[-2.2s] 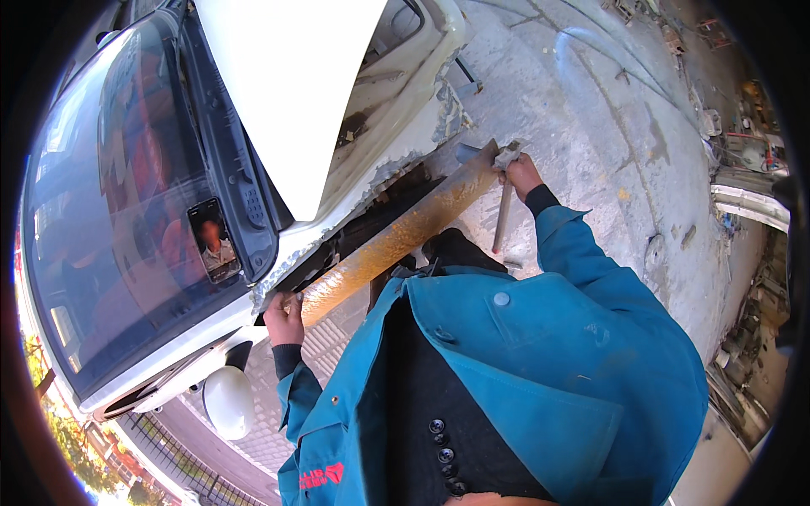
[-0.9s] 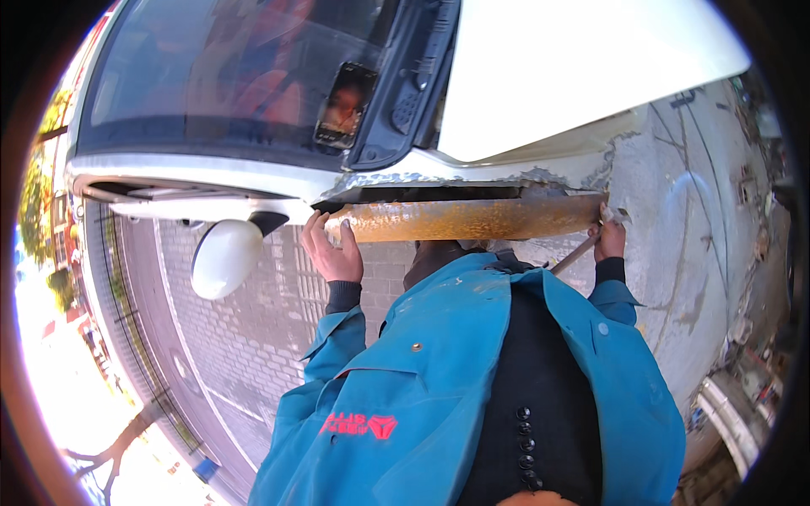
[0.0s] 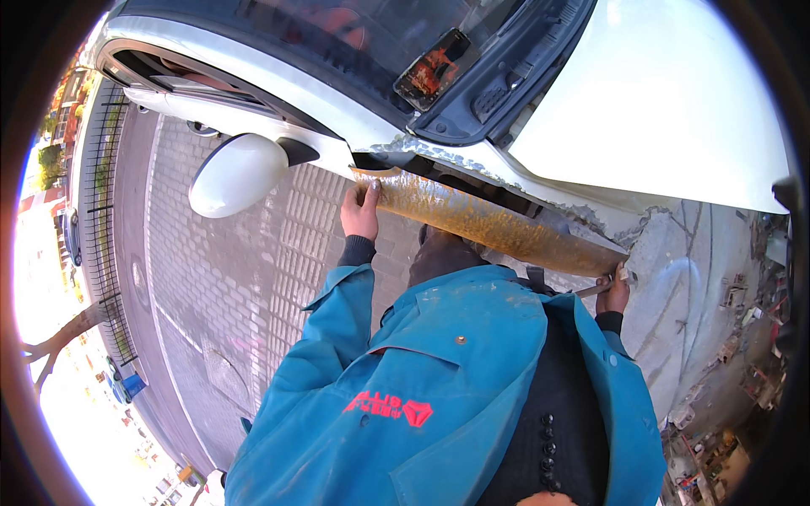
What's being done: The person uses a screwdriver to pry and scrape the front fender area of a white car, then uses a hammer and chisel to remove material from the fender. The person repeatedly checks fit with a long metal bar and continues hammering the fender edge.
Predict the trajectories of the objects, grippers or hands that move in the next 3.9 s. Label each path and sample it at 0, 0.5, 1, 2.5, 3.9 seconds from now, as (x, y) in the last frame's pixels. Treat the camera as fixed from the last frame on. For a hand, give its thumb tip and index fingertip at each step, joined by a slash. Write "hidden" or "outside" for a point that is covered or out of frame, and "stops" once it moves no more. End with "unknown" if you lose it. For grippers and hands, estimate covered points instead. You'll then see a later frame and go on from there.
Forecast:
wooden-handled hammer: (591, 290) (597, 296) (592, 293) (603, 290) (610, 285)
left hand: (375, 183)/(369, 190) (392, 190)/(377, 195) (386, 180)/(373, 189) (384, 172)/(368, 177) (381, 173)/(365, 180)
right hand: (621, 264)/(616, 265) (622, 275)/(615, 274) (626, 271)/(618, 269) (638, 257)/(629, 259) (641, 253)/(632, 256)

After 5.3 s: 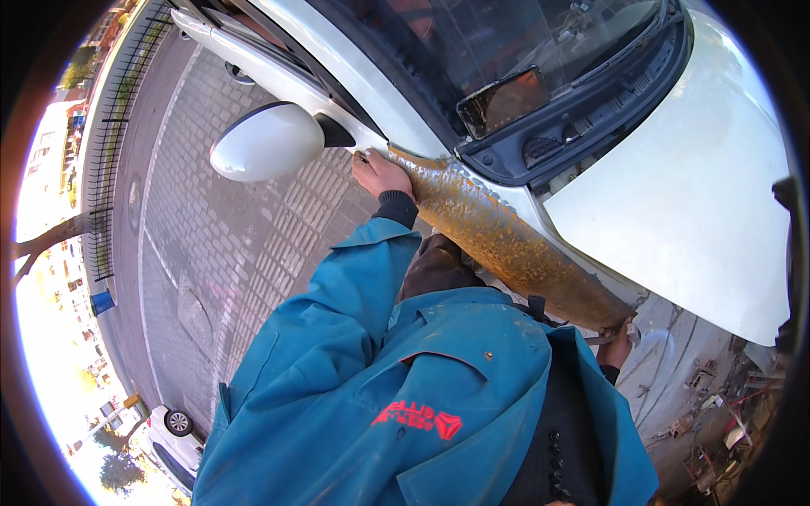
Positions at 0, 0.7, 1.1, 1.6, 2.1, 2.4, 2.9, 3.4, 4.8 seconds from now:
rusty car fender panel: (504, 244) (517, 234) (520, 231) (519, 232) (499, 247) (489, 272) (500, 264) (503, 247) (508, 253)
wooden-handled hammer: (600, 339) (623, 331) hidden hidden hidden (596, 349) (574, 354) (591, 351) (569, 344)
left hand: (367, 150)/(359, 150) (392, 167)/(377, 166) (430, 195)/(407, 188) (425, 198)/(411, 196) (414, 223)/(403, 218) (394, 233)/(393, 236) (401, 201)/(396, 212) (413, 184)/(403, 199) (405, 178)/(387, 166)
right hand: (630, 319)/(621, 320) (643, 316)/(634, 315) (652, 316)/(643, 315) (645, 317)/(635, 314) (629, 328)/(618, 325) (620, 334)/(609, 330) (616, 341)/(605, 337) (627, 332)/(618, 327) (624, 323)/(617, 319)

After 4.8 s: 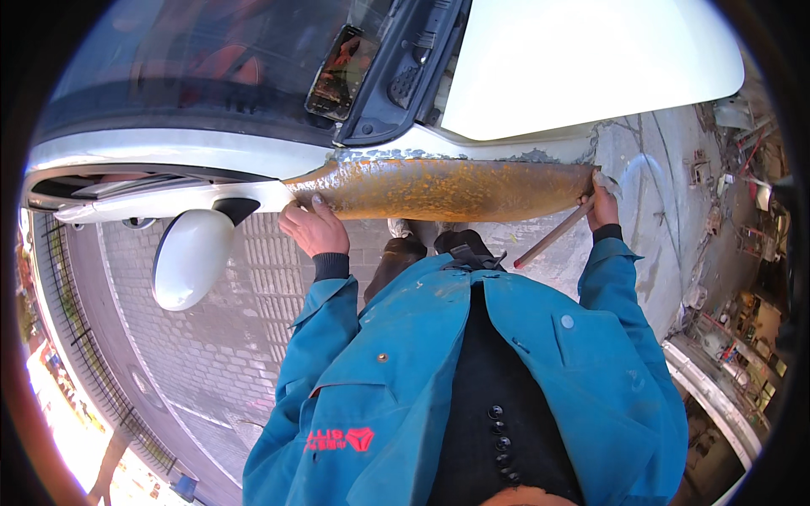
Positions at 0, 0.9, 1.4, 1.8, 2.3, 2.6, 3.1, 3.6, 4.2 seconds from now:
rusty car fender panel: (449, 191) (441, 194) (439, 192) (444, 190) (450, 185) (451, 182) (446, 180) (439, 242) (430, 272)
wooden-handled hammer: (564, 225) (547, 223) (546, 223) (549, 222) (553, 217) (553, 216) (553, 219) (549, 264) (525, 292)
left hand: (318, 198)/(297, 201) (350, 187)/(281, 184) (347, 182)/(279, 183) (356, 183)/(285, 182) (361, 186)/(292, 179) (353, 188)/(290, 180) (310, 182)/(280, 181) (308, 258)/(307, 255) (326, 292)/(327, 293)
right hand: (596, 172)/(588, 174) (587, 169)/(581, 172) (586, 169)/(579, 173) (588, 171)/(583, 170) (594, 169)/(591, 169) (593, 169)/(590, 169) (593, 169)/(586, 171) (584, 225)/(575, 229) (546, 267)/(539, 269)

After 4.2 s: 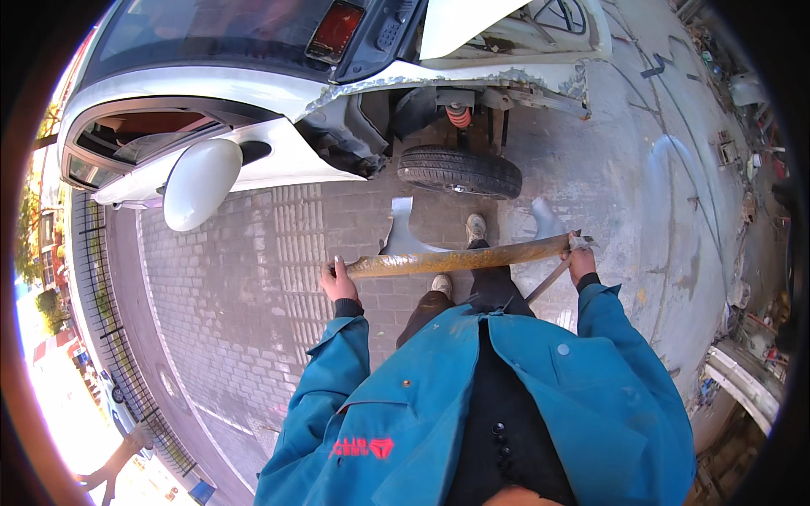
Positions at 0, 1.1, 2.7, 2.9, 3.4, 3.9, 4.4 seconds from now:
rusty car fender panel: (456, 259) (441, 301) (474, 280) (474, 280) (474, 280) hidden hidden
wooden-handled hammer: (556, 272) (535, 381) (522, 329) (522, 329) hidden hidden hidden
left hand: (337, 258)/(340, 262) (335, 310)/(329, 314) (525, 284)/(517, 276) (573, 279)/(565, 267) (582, 267)/(573, 254) (605, 231)/(596, 226) (661, 198)/(651, 194)
right hand: (571, 233)/(565, 238) (537, 357)/(536, 362) (639, 405)/(645, 402) unknown

